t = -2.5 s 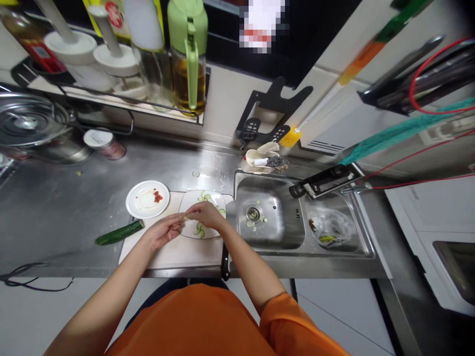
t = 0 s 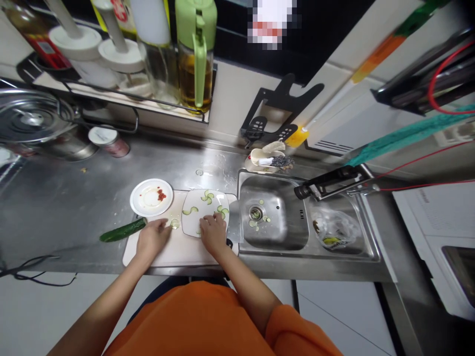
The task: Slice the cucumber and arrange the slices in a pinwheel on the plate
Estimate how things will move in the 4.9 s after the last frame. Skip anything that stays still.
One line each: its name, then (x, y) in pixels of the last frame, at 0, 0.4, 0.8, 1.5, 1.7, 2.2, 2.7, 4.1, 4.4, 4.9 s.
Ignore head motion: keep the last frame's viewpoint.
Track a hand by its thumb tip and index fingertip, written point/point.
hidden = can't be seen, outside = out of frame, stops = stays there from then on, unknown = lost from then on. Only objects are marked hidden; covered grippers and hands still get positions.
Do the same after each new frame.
thin cucumber slice: (174, 224) (174, 224) (177, 223) (188, 232) (186, 228) (189, 221) (191, 210) stops
left hand: (168, 226)/(166, 220) (171, 225)/(172, 225) (174, 226)/(174, 227) (186, 230)/(185, 229) (185, 223)/(183, 223) (188, 222)/(187, 217) (189, 209)/(187, 208) (187, 207)/(187, 209) (187, 207)/(187, 210) (159, 200)/(158, 201)
right hand: (204, 224)/(201, 223) (202, 227)/(200, 228) (194, 228)/(191, 224) (190, 229)/(188, 231) (192, 227)/(190, 229) (194, 224)/(192, 228) (195, 215)/(196, 211) (195, 213)/(194, 212) (195, 213)/(195, 213) (201, 222)/(198, 222)

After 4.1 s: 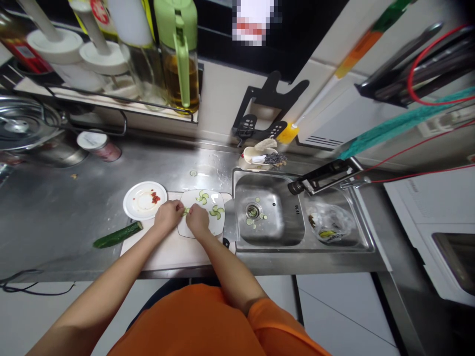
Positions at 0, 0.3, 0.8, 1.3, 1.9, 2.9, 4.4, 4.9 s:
left hand: (182, 208)/(182, 211) (182, 208)/(182, 211) (153, 203)/(152, 203) (154, 199)/(153, 203) (152, 200)/(149, 204) (185, 214)/(184, 215) (183, 213)/(183, 209) (183, 213)/(185, 212)
right hand: (190, 214)/(190, 212) (190, 214)/(190, 213) (196, 223)/(194, 223) (195, 227)/(193, 227) (195, 228)/(193, 227) (191, 214)/(190, 214) (190, 208)/(187, 211) (191, 208)/(186, 211)

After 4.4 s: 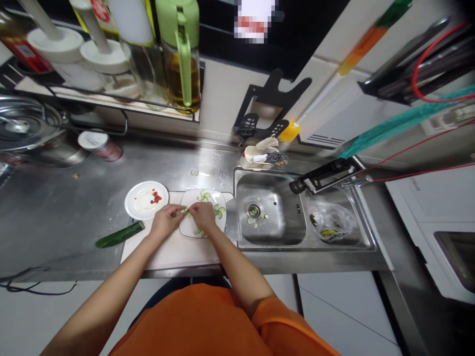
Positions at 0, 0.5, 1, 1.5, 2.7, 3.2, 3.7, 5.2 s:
left hand: (185, 213)/(184, 209) (185, 213)/(186, 212) (185, 212)/(187, 211) (185, 213)/(186, 211) (149, 204)/(149, 203) (152, 204)/(151, 203) (183, 207)/(184, 206) (204, 197)/(202, 197)
right hand: (192, 208)/(189, 210) (192, 208)/(188, 210) (191, 208)/(188, 210) (192, 210)/(188, 210) (197, 218)/(192, 218) (195, 218)/(190, 218) (198, 213)/(196, 212) (209, 194)/(205, 196)

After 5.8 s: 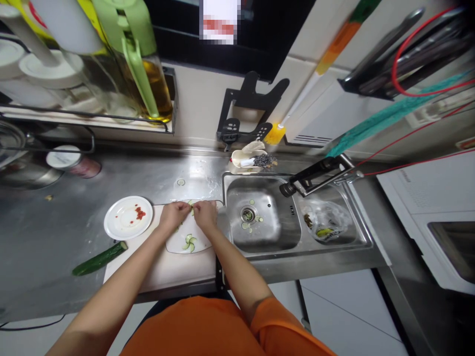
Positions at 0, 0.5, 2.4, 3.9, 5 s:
left hand: (190, 207)/(190, 209) (190, 207)/(190, 209) (133, 214)/(134, 214) (206, 223)/(206, 225) (204, 225)/(205, 225)
right hand: (196, 207)/(193, 207) (196, 207)/(193, 207) (210, 223)/(206, 223) stops

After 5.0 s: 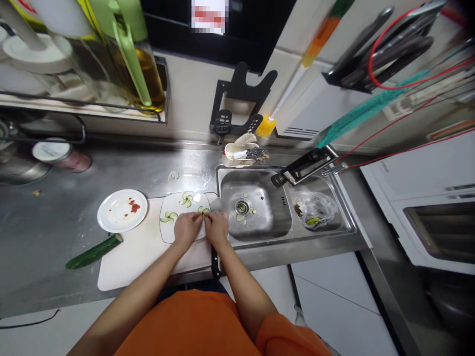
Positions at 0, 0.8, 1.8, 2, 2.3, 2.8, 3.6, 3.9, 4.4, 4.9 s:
left hand: (199, 215)/(201, 216) (127, 208)/(127, 205) (152, 218)/(155, 218) (174, 229)/(176, 230) (181, 232)/(182, 233) (182, 233)/(183, 236) (182, 233)/(183, 236) (181, 233)/(183, 235) (159, 234)/(159, 231) (168, 234)/(167, 233)
right hand: (206, 215)/(203, 215) (201, 219)/(198, 218) (198, 225)/(195, 226) (195, 228)/(193, 229) (191, 232)/(189, 231) (188, 231)/(188, 233) (189, 231)/(188, 234) (191, 230)/(190, 233) (211, 228)/(209, 228) (212, 229)/(209, 225)

